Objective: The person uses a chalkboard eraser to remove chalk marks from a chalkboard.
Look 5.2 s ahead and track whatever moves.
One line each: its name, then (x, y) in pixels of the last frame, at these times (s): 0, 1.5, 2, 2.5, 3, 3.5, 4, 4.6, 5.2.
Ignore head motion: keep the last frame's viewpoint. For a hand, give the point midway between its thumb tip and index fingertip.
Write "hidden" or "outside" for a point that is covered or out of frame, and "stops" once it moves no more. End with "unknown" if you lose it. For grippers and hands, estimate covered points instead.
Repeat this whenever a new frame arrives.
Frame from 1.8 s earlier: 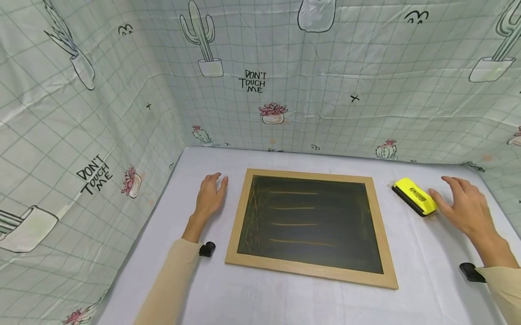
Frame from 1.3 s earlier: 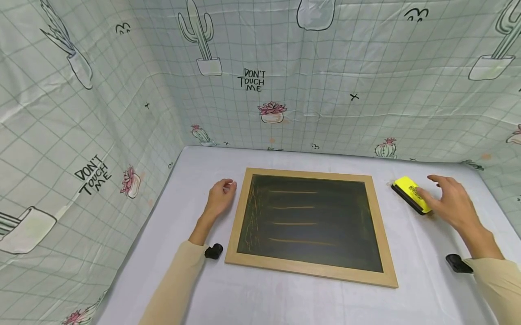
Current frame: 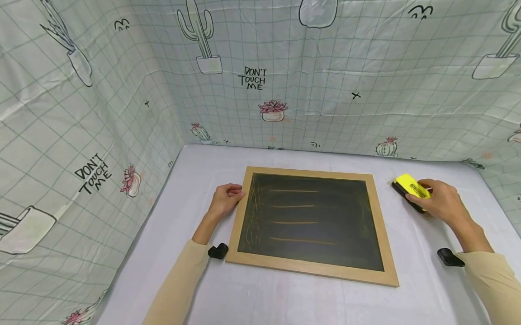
yellow and black chalkboard eraser: (413, 192) (386, 182) (367, 184) (350, 185) (337, 189) (332, 190) (327, 189) (317, 188) (307, 187)
right hand: (413, 190) (384, 181) (365, 183) (349, 185) (336, 189) (329, 191) (325, 190) (316, 189) (306, 188)

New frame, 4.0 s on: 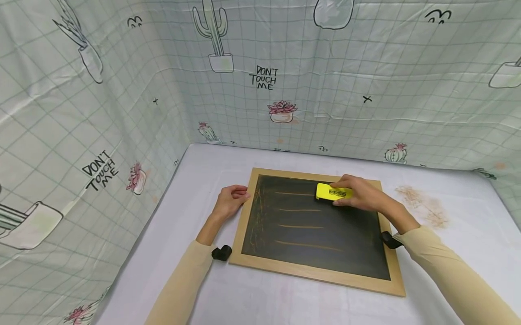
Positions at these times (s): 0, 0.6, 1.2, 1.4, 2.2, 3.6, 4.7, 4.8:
yellow and black chalkboard eraser: (335, 193) (325, 192) (314, 191) (310, 191) (294, 190) (288, 190) (312, 192) (315, 192)
right hand: (332, 193) (323, 192) (313, 192) (308, 191) (293, 191) (288, 191) (311, 194) (314, 194)

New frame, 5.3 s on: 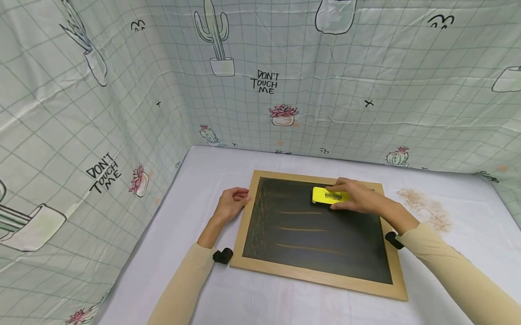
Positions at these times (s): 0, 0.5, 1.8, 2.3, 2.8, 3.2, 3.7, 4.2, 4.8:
yellow and black chalkboard eraser: (331, 197) (344, 198) (344, 213) (342, 214) (331, 212) (322, 210) (312, 209) (301, 209) (290, 209)
right hand: (329, 198) (341, 200) (342, 214) (339, 216) (329, 213) (320, 211) (310, 210) (300, 209) (290, 210)

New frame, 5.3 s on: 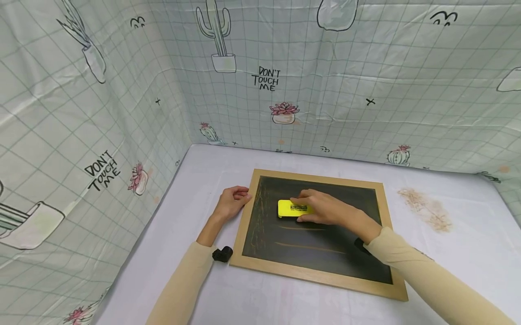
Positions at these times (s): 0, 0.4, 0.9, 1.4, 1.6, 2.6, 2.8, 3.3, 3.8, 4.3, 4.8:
yellow and black chalkboard eraser: (296, 209) (304, 209) (316, 211) (332, 212) (339, 212) (350, 222) (351, 227) (350, 230) (342, 228) (329, 226) (320, 224)
right hand: (296, 210) (304, 211) (316, 211) (331, 212) (337, 213) (348, 223) (348, 227) (347, 231) (339, 229) (327, 227) (318, 226)

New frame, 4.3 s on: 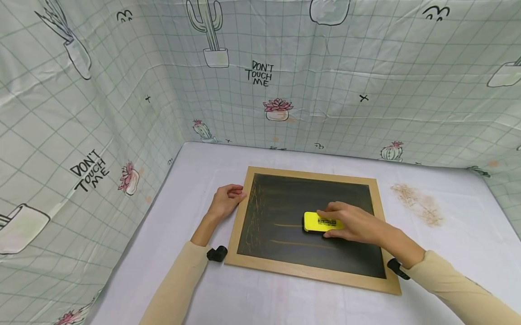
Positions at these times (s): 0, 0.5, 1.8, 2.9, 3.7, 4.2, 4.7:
yellow and black chalkboard eraser: (323, 223) (314, 221) (284, 222) (312, 225) (335, 226) (339, 225) (349, 231)
right hand: (321, 224) (313, 223) (284, 223) (311, 225) (334, 226) (337, 225) (346, 232)

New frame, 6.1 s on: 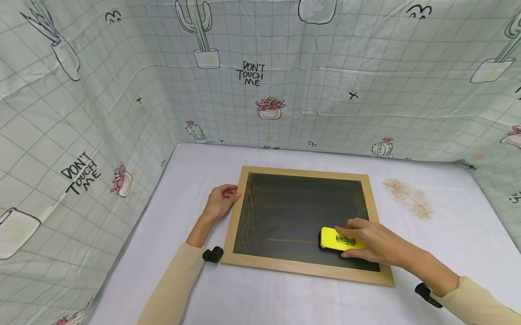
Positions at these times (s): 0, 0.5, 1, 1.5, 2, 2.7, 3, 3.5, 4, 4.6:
yellow and black chalkboard eraser: (342, 240) (329, 237) (317, 235) (305, 233) (294, 234) (279, 235) (276, 235) (284, 238) (295, 239) (312, 240)
right hand: (339, 242) (326, 238) (315, 236) (303, 235) (292, 235) (278, 237) (275, 237) (283, 238) (294, 239) (311, 240)

